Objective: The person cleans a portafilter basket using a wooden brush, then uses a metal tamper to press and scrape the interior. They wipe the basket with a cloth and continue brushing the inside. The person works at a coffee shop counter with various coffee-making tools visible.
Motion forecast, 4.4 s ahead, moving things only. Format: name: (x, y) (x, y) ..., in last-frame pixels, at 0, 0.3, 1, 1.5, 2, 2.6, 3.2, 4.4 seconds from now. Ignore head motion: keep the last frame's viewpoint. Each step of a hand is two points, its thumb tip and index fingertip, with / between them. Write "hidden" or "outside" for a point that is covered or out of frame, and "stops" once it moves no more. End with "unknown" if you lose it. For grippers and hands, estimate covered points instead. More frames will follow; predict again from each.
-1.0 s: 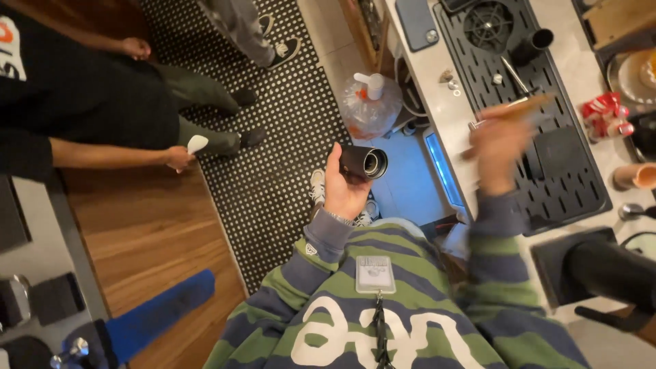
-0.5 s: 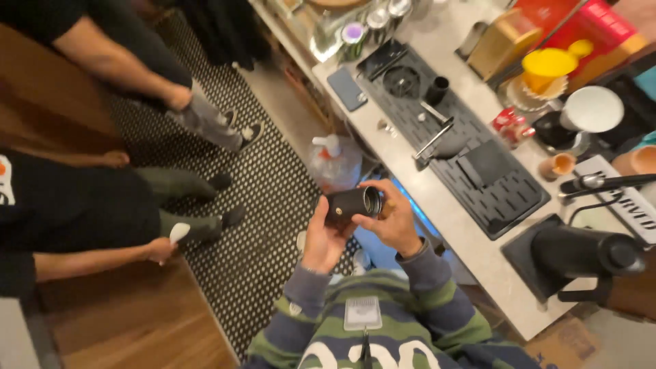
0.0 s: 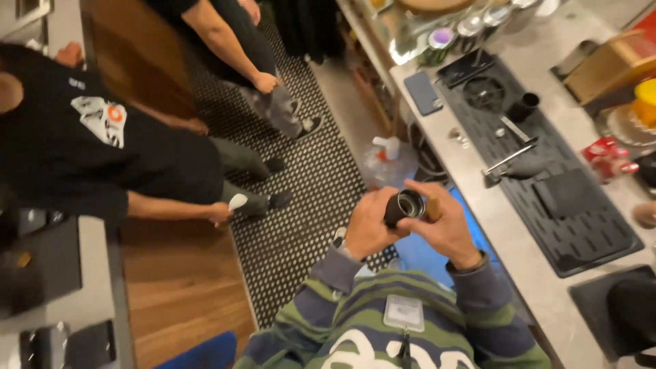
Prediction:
black cylindrical coffee grinder body: (405, 207) (393, 207) (397, 207) (392, 204) (384, 202) (384, 204) (387, 203) (398, 205)
wooden-handled brush: (434, 209) (504, 212) (477, 223) (442, 219) (425, 216) (434, 220) (458, 207) (436, 217)
left hand: (413, 219)/(402, 199) (406, 219)/(388, 193) (396, 205)/(397, 185) (384, 198)/(394, 184) (391, 214)/(387, 186) (389, 216)/(387, 190) (397, 215)/(391, 194) (419, 218)/(409, 190)
right hand: (394, 223)/(407, 181) (503, 199)/(480, 205) (456, 205)/(462, 217) (423, 209)/(425, 219) (408, 208)/(410, 212) (425, 200)/(427, 219) (411, 201)/(415, 201) (409, 207)/(415, 212)

